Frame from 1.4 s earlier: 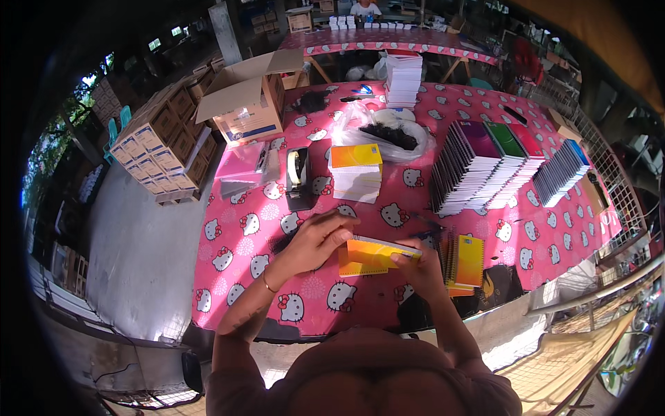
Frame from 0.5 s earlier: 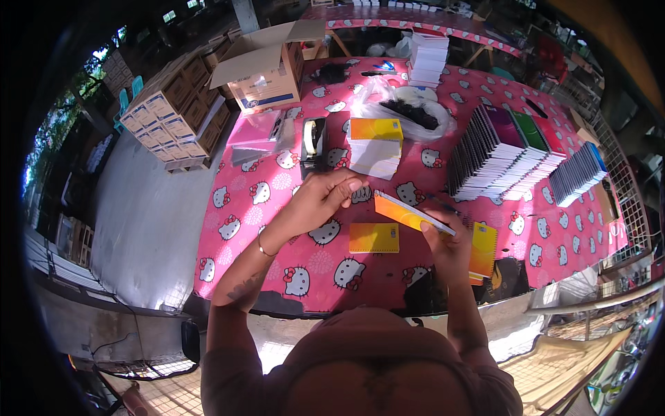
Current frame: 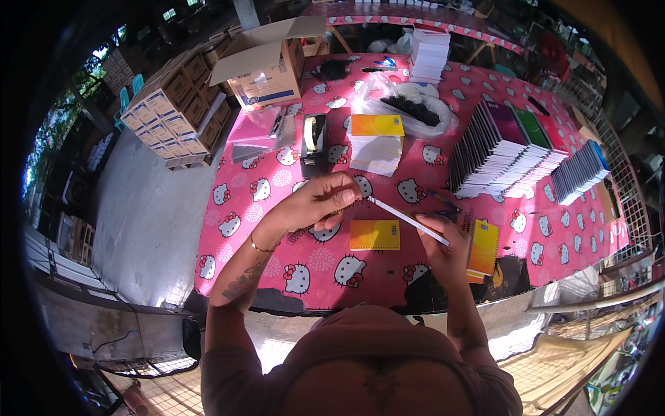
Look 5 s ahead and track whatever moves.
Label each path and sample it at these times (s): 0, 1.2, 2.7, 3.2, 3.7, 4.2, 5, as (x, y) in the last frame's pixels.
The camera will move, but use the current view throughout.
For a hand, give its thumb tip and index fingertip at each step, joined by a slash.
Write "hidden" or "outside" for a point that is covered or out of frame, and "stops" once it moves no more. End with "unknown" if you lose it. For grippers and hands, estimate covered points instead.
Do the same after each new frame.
yellow-orange notebook: (408, 220) (391, 260) stops
left hand: (353, 195)/(353, 212) (326, 221)/(325, 214) (318, 221)/(311, 208) (317, 221)/(316, 208) (320, 224)/(321, 209) (311, 215)/(315, 201) (322, 225)/(320, 218)
right hand: (421, 230)/(420, 216) (405, 271)/(400, 257) stops

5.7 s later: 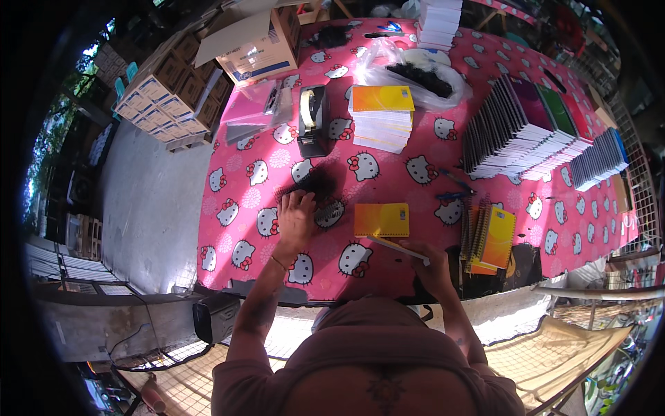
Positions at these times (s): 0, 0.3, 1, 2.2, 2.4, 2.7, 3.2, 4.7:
yellow-orange notebook: (397, 249) (398, 248) (397, 248) (397, 248) (397, 248) (398, 248) (402, 245) (402, 235)
black spiral coil: hidden hidden hidden hidden hidden (319, 220) (324, 216) (367, 219)
left hand: (312, 203)/(314, 194) (329, 215)/(328, 209) (326, 224)/(327, 210) (321, 214)/(322, 205) (329, 226)/(328, 219) (330, 227)/(330, 219) (328, 225)/(332, 216) (370, 226)/(370, 215)
right hand: (411, 259)/(406, 245) (413, 257)/(407, 243) (410, 259)/(406, 244) (410, 259)/(405, 244) (411, 260)/(406, 245) (411, 259)/(406, 244) (412, 253)/(409, 240) (414, 240)/(411, 224)

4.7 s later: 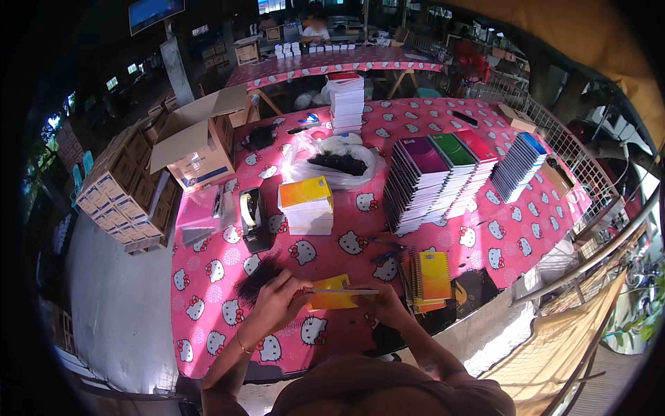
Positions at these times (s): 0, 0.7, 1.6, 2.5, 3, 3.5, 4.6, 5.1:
yellow-orange notebook: (341, 297) (340, 300) (335, 290) (331, 279) (330, 288) (349, 291) (434, 275) (433, 274)
black spiral coil: (308, 290) (309, 286) (323, 275) (326, 269) (328, 276) (349, 287) (418, 275) (418, 275)
left hand: (311, 296)/(309, 287) (315, 300)/(307, 276) (331, 290)/(305, 253) (357, 310)/(347, 272) (361, 315)/(351, 281) (352, 291)/(352, 280) (329, 310)/(331, 303) (329, 294)/(330, 276)
right hand: (353, 299)/(347, 287) (351, 299)/(349, 287) (341, 291)/(337, 279) (343, 284)/(346, 257) (347, 287)/(353, 245) (367, 295)/(362, 266) (418, 303)/(426, 274) (341, 294)/(343, 276)

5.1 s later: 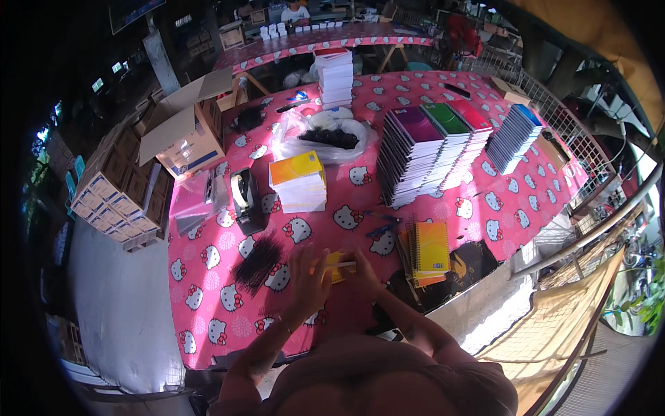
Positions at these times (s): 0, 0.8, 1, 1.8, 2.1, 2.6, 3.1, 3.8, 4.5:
yellow-orange notebook: (335, 266) (340, 264) (335, 269) (336, 277) (337, 278) (349, 267) (349, 261) (344, 258) (342, 256)
black spiral coil: (276, 307) (283, 302) (282, 288) (289, 270) (298, 272) (319, 248) (326, 239) (333, 247) (336, 251)
left hand: (326, 272)/(326, 253) (292, 305)/(283, 294) (293, 294)/(285, 277) (296, 275)/(291, 261) (305, 278)/(302, 266) (344, 291)/(317, 258) (347, 283)/(325, 246) (351, 262)/(324, 216) (341, 257)/(335, 249)
right hand: (338, 272)/(339, 253) (347, 267)/(346, 260) (345, 270)/(343, 261) (352, 277)/(350, 264) (349, 277)/(345, 264) (358, 265)/(356, 254) (352, 261)/(353, 246) (340, 260)/(340, 239) (342, 263)/(345, 223)

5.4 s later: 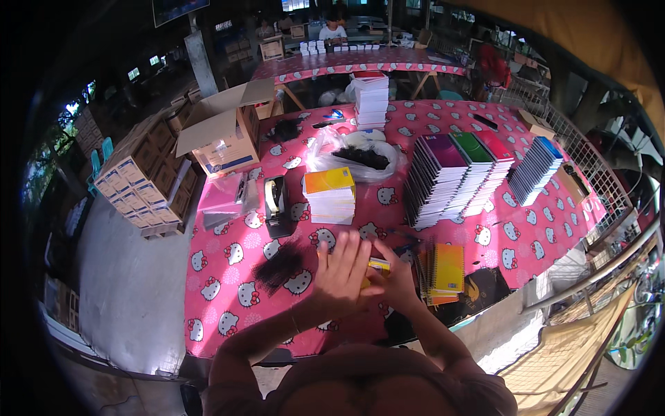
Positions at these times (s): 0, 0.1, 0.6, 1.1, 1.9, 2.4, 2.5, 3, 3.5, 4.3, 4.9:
yellow-orange notebook: (366, 267) (364, 262) (370, 271) (366, 276) (364, 275) (365, 273) (361, 275) (360, 270) (358, 267) (364, 274) (424, 254)
black spiral coil: (364, 258) (362, 254) (371, 266) (367, 271) (364, 271) (366, 268) (362, 268) (360, 265) (361, 263) (366, 272) (445, 256)
left hand: (376, 277)/(364, 236) (379, 284)/(371, 244) (373, 276)/(373, 255) (368, 280)/(366, 266) (359, 275)/(360, 262) (365, 275)/(362, 261) (366, 274)/(361, 261) (360, 271)/(356, 261) (359, 271)/(358, 259) (364, 279)/(363, 266) (362, 264)/(363, 253)
right hand: (366, 268)/(374, 234) (366, 267)/(375, 233) (364, 276)/(381, 232) (357, 283)/(368, 242) (356, 278)/(370, 235) (355, 280)/(372, 235) (356, 279)/(373, 235) (362, 277)/(365, 250) (373, 267)/(371, 257) (381, 275)/(379, 266) (432, 258)/(439, 237)

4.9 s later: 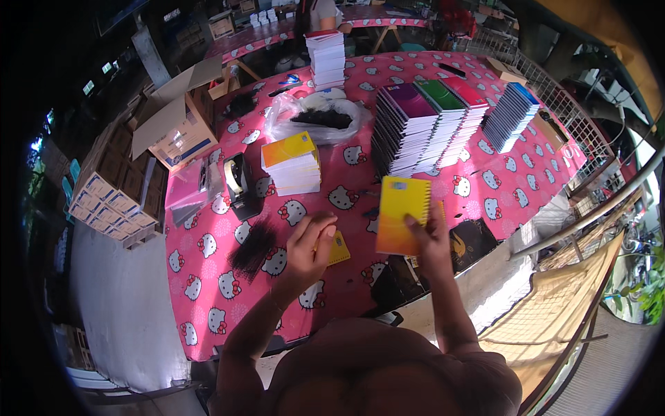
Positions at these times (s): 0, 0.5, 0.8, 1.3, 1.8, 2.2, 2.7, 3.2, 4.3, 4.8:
yellow-orange notebook: (403, 215) (435, 224) stops
yellow-orange notebook: (332, 251) (324, 252) (329, 247) (324, 251) (329, 251) (339, 232) (335, 235) (337, 234) (336, 248) (337, 239)
black spiral coil: hidden hidden hidden hidden (284, 245) (289, 228) (287, 225) (289, 226) (296, 238) (305, 234)
left hand: (336, 235)/(335, 223) (325, 260)/(324, 247) (327, 256)/(323, 248) (269, 259)/(264, 252) (281, 246)/(287, 242) (291, 236)/(288, 226) (289, 229)/(287, 227) (295, 238)/(294, 225) (303, 242)/(300, 232) (309, 238)/(304, 226)
right hand: (412, 220)/(417, 196) (382, 243)/(388, 209) (334, 254)/(334, 239) (332, 257)/(329, 248) (338, 247)/(335, 239) (351, 233)/(348, 222) (350, 238)/(344, 225) (349, 239)/(344, 225) (347, 247)/(341, 234) (348, 246)/(341, 232)

